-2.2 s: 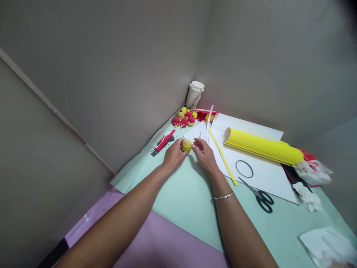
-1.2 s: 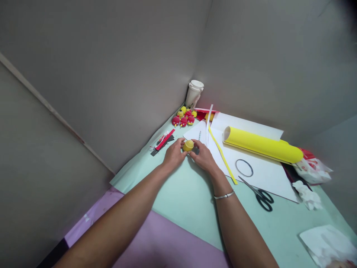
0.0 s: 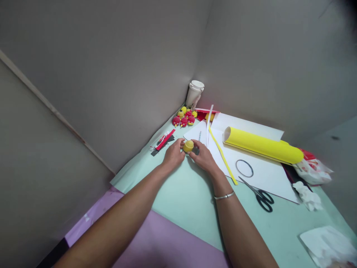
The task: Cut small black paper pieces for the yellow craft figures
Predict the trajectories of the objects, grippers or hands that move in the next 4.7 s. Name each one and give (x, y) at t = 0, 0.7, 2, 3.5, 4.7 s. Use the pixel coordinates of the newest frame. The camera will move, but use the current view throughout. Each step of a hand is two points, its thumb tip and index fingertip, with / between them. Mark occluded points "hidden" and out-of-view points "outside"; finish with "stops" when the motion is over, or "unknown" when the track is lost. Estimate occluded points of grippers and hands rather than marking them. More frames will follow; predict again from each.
yellow corrugated paper ball: (188, 147) (188, 147) (194, 142) (190, 142) (190, 144)
small yellow paper dome: hidden hidden (200, 139) (196, 140) (203, 158)
left hand: (182, 153)/(186, 141) (181, 153)/(185, 141) (190, 146)/(190, 145) (191, 148)/(188, 139) (192, 150)/(189, 142)
right hand: (190, 153)/(190, 140) (189, 152)/(188, 143) (199, 142)/(194, 142) (195, 143)/(194, 144) (205, 156)/(200, 163)

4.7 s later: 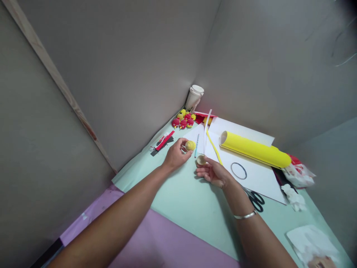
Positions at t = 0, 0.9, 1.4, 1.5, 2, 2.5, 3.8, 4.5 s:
yellow corrugated paper ball: (190, 146) (206, 166) (204, 171) (204, 172) (203, 171) (200, 165) (203, 167) (203, 167)
black-handled scissors: (251, 196) (251, 196) (251, 196) (251, 196) (251, 196) (253, 195) (228, 192) (227, 191)
left hand: (192, 152)/(189, 143) (206, 173)/(211, 162) (205, 177)/(209, 167) (206, 177)/(209, 167) (206, 178)/(209, 166) (204, 171)/(203, 162) (207, 176)/(194, 165) (207, 175)/(195, 164)
right hand: (203, 157)/(198, 165) (216, 180)/(215, 171) (212, 183)/(210, 172) (212, 183)/(210, 172) (219, 182)/(217, 174) (254, 201)/(252, 193) (231, 204)/(227, 190) (230, 205)/(226, 189)

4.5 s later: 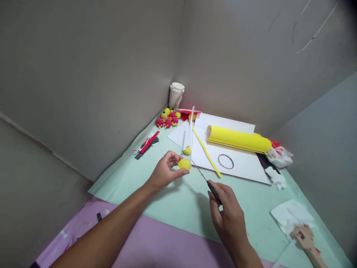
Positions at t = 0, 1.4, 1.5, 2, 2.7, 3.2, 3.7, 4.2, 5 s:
yellow corrugated paper ball: (185, 165) (190, 172) (190, 172) (191, 173) stops
black-handled scissors: (209, 184) (237, 182) stops
left hand: (188, 172)/(177, 163) (191, 181)/(192, 166) (190, 182)/(193, 167) (190, 182)/(193, 168) (190, 183)/(193, 169) stops
right hand: (214, 197)/(208, 183) (196, 175)/(194, 168) (196, 176)/(194, 169) (196, 177)/(194, 170) stops

